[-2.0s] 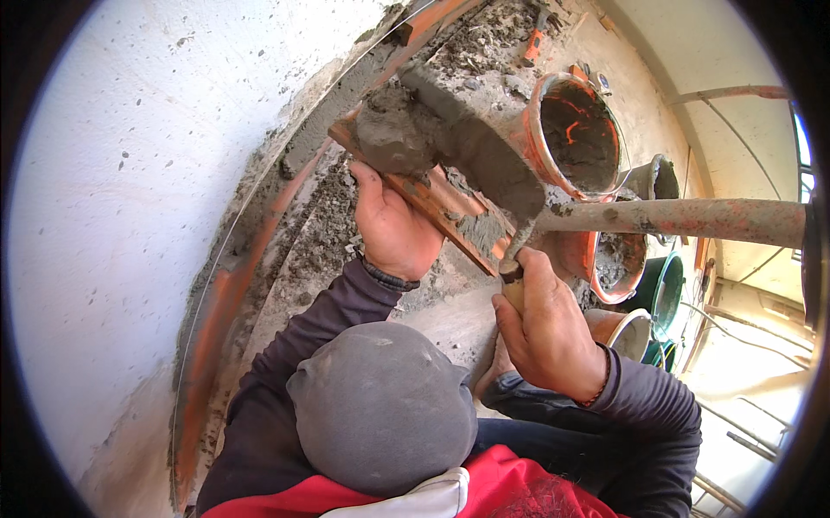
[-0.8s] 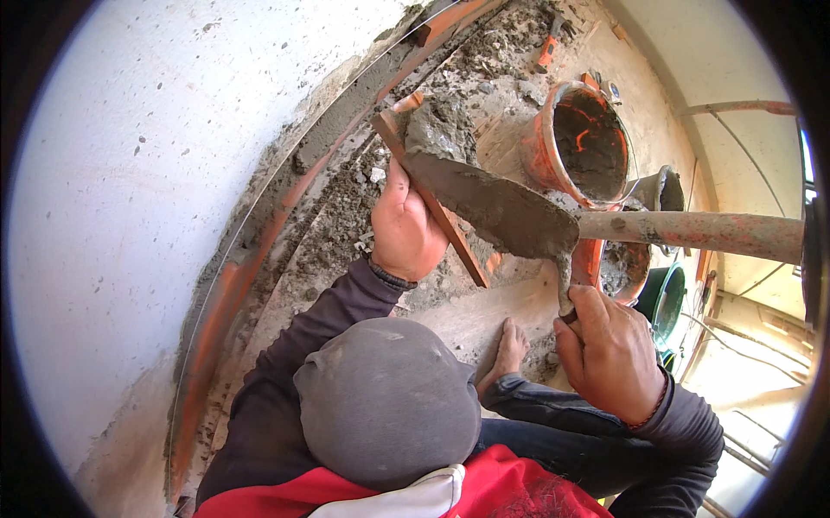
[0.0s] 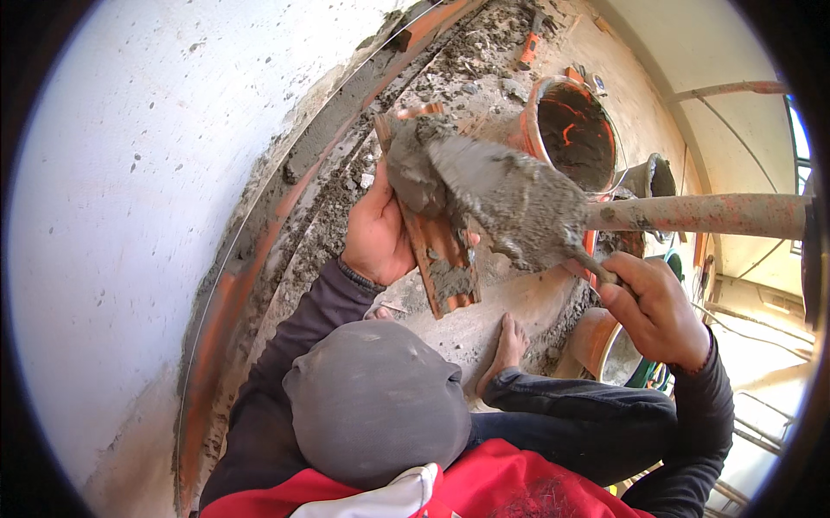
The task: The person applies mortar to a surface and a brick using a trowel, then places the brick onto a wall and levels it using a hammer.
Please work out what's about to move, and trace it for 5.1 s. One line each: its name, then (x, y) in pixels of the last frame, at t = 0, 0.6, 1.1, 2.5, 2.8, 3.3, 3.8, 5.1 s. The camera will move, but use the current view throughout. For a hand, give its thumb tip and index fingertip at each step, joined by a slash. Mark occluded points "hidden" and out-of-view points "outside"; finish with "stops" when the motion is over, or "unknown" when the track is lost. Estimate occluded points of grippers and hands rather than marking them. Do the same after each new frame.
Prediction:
steel trowel with wooden handle: (534, 218) (533, 238) (618, 306) (587, 148) (584, 161) (586, 173) (668, 276) (495, 243)
thin orange facing brick: (428, 214) (423, 225) (409, 222) (509, 157) (507, 162) (510, 160) (480, 173) (435, 219)
left hand: (379, 162)/(435, 146) (375, 171)/(429, 161) (363, 164)/(411, 150) (492, 103)/(529, 109) (490, 104)/(527, 112) (490, 106)/(530, 110) (438, 101)/(488, 98) (383, 110)/(462, 94)
right hand: (603, 293)/(605, 283) (609, 291)/(613, 307) (663, 352)/(666, 339) (610, 149)/(611, 151) (612, 163)/(608, 160) (622, 186)/(628, 188) (684, 304)/(678, 306) (503, 269)/(509, 249)

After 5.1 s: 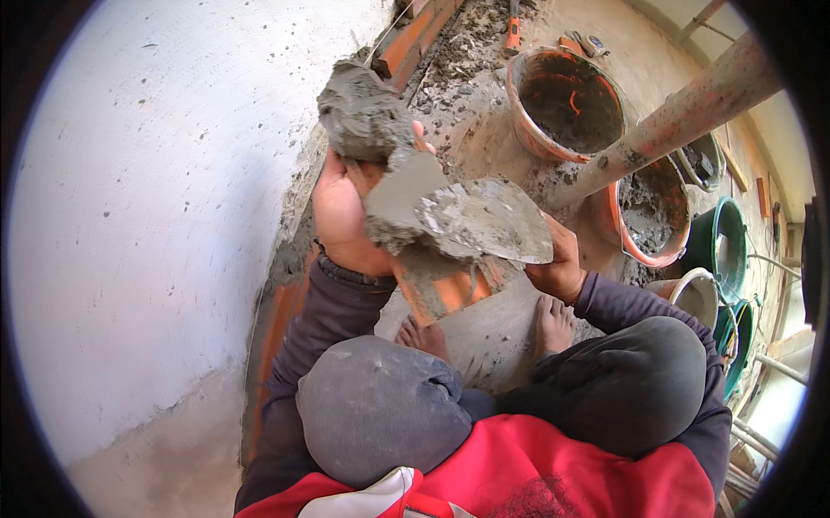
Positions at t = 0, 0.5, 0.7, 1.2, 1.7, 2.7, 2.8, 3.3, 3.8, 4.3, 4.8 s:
steel trowel with wooden handle: (499, 223) (539, 133) (519, 186) (498, 230) (506, 200) (728, 247) (738, 188) (582, 119) (581, 129) (669, 143) (650, 261)
thin orange facing brick: (405, 207) (419, 195) (430, 197) (416, 198) (350, 168) (408, 184) (427, 173) (501, 139) (510, 139) (464, 152) (436, 192)
left hand: (339, 136)/(390, 103) (347, 133)/(395, 105) (373, 138)/(419, 114) (363, 130)/(417, 112) (286, 159)/(310, 112) (352, 148)/(394, 119) (372, 136)/(415, 114) (458, 98)/(497, 91) (469, 98)/(504, 90) (419, 107)/(465, 98) (393, 134)/(441, 120)
right hand: (515, 248)/(512, 226) (531, 244)/(526, 223) (503, 245)/(496, 223) (507, 258)/(503, 233) (595, 242)/(616, 227) (769, 289)/(777, 270) (772, 232)/(776, 214) (607, 116)/(610, 118) (613, 133)/(616, 128) (718, 191)/(717, 200) (698, 302)/(692, 302)

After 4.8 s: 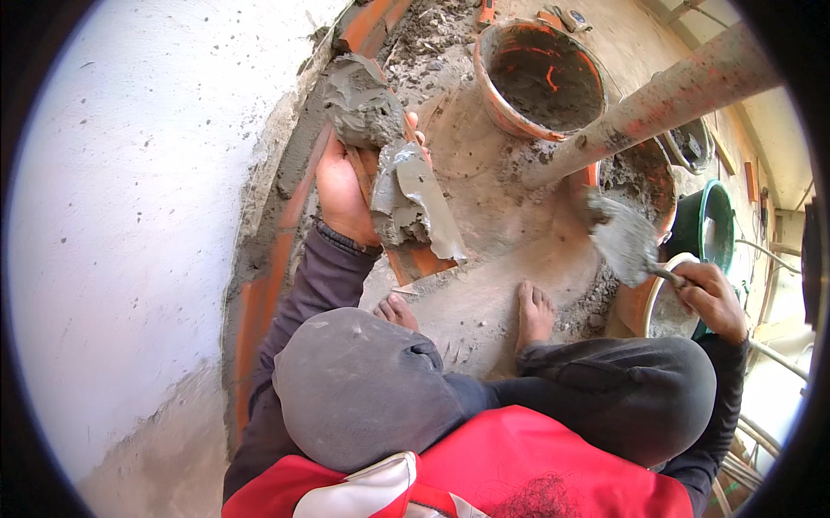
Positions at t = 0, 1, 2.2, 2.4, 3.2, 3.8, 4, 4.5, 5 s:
steel trowel with wooden handle: (632, 246) (506, 191) hidden hidden (660, 227) stops
thin orange facing brick: (392, 179) (384, 183) (390, 204) (406, 202) (384, 147) (339, 123) (332, 122) (322, 118) (314, 116)
left hand: (343, 119)/(394, 101) (317, 135)/(362, 114) (332, 163)/(375, 147) (367, 160)/(391, 143) (294, 204)/(351, 166) (298, 193)/(303, 169) (301, 182)/(304, 165) (297, 178)/(306, 163) (285, 184)/(295, 166)
right hand: (683, 291)/(678, 290) (514, 238)/(526, 224) (560, 167)/(551, 179) (445, 101)/(416, 116) (426, 78)/(392, 78) (381, 64)/(359, 65) (370, 61)/(352, 66) (358, 55)/(345, 65) (332, 72)/(342, 67)

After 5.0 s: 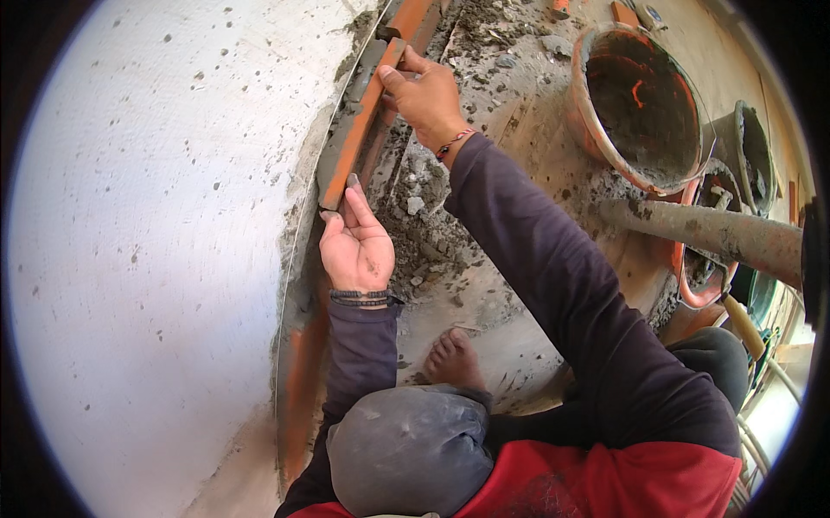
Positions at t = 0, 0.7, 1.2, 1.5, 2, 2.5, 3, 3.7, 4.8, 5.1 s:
claw hammer with orange and black handle: (560, 5) (560, 5) (560, 5) (560, 5) (560, 5) (560, 5) hidden hidden (474, 175) (479, 278)
left hand: (330, 208)/(340, 185) (312, 190)/(347, 178) (309, 183)/(354, 166) (316, 168)/(360, 155) (324, 163)/(364, 147) (345, 146)/(378, 140) (441, 362)/(429, 341) (454, 372)/(448, 363) (495, 209)/(475, 198) (492, 292)/(477, 271)
right hand: (381, 66)/(392, 56) (363, 98)/(383, 64) (360, 96)/(385, 63) (359, 94)/(385, 61) (376, 94)/(400, 64) outside outside outside (557, 264)/(576, 235) (525, 257)/(509, 231)

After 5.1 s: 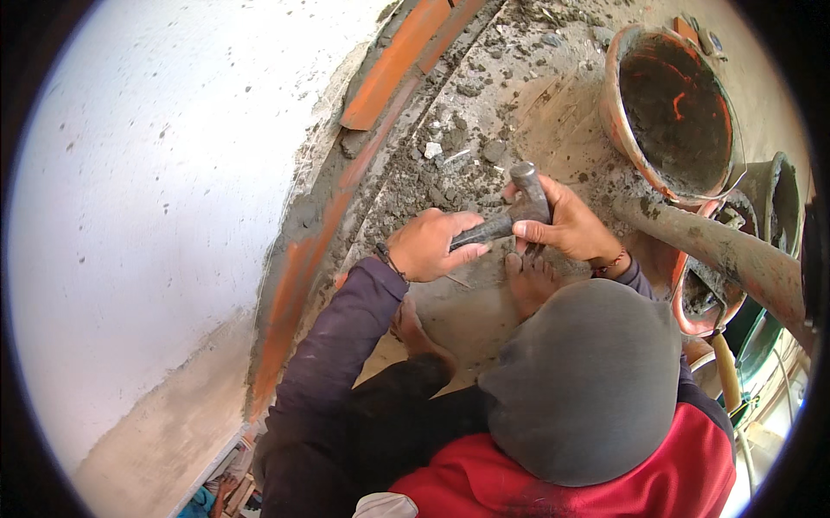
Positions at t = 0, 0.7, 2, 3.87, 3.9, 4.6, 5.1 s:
claw hammer with orange and black handle: (477, 233) (511, 152) (502, 129) (502, 114) (501, 114) (509, 115) (508, 120)
left hand: (483, 246)/(475, 224) (355, 95)/(396, 100) (355, 91)/(377, 97) stops
right hand: (520, 217)/(512, 190) (587, 202)/(588, 199) (582, 180)/(585, 175) (583, 166)/(583, 161) (582, 166)/(582, 161) (578, 169)/(581, 164) (580, 173)/(584, 168)

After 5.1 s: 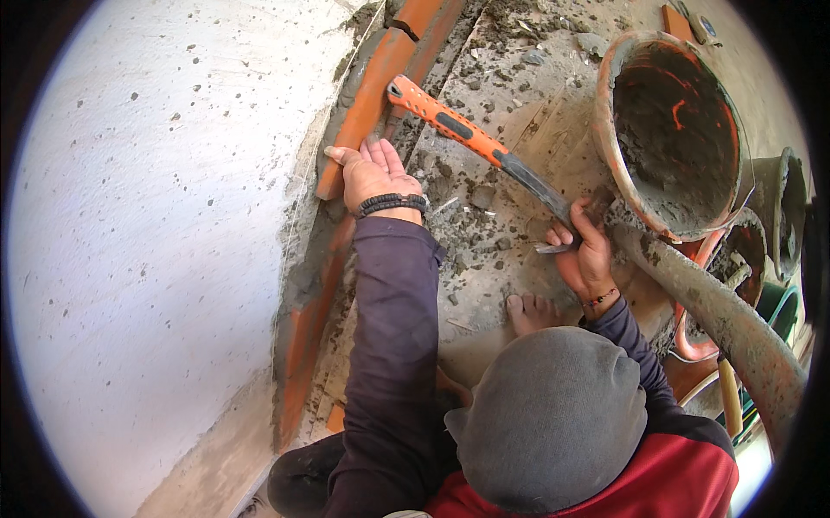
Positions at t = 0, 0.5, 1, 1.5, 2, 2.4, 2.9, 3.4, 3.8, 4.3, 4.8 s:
thin orange facing brick: (364, 111) (362, 110) (362, 112) (353, 131) (360, 115) (362, 108) (362, 109) (362, 110) (363, 111) (362, 110) hidden
claw hammer with orange and black handle: (494, 153) (490, 150) (498, 168) (480, 178) (469, 180) (468, 180) (510, 143) (491, 152) (490, 130) (515, 118) (491, 140)
left hand: (324, 148)/(354, 146) (323, 148)/(354, 143) (323, 167)/(349, 164) (310, 188)/(336, 182) (315, 189)/(331, 183) (311, 192)/(331, 186) (317, 159)/(351, 153) (320, 150)/(348, 152) stops
right hand: (576, 207)/(580, 200) (578, 207)/(583, 200) (587, 219)/(588, 212) (571, 220)/(572, 213) (571, 219)/(572, 209) (571, 215)/(571, 207) (590, 203)/(592, 198) (580, 203)/(584, 198) (578, 190)/(578, 186) (587, 189)/(589, 185) (575, 202)/(581, 196)

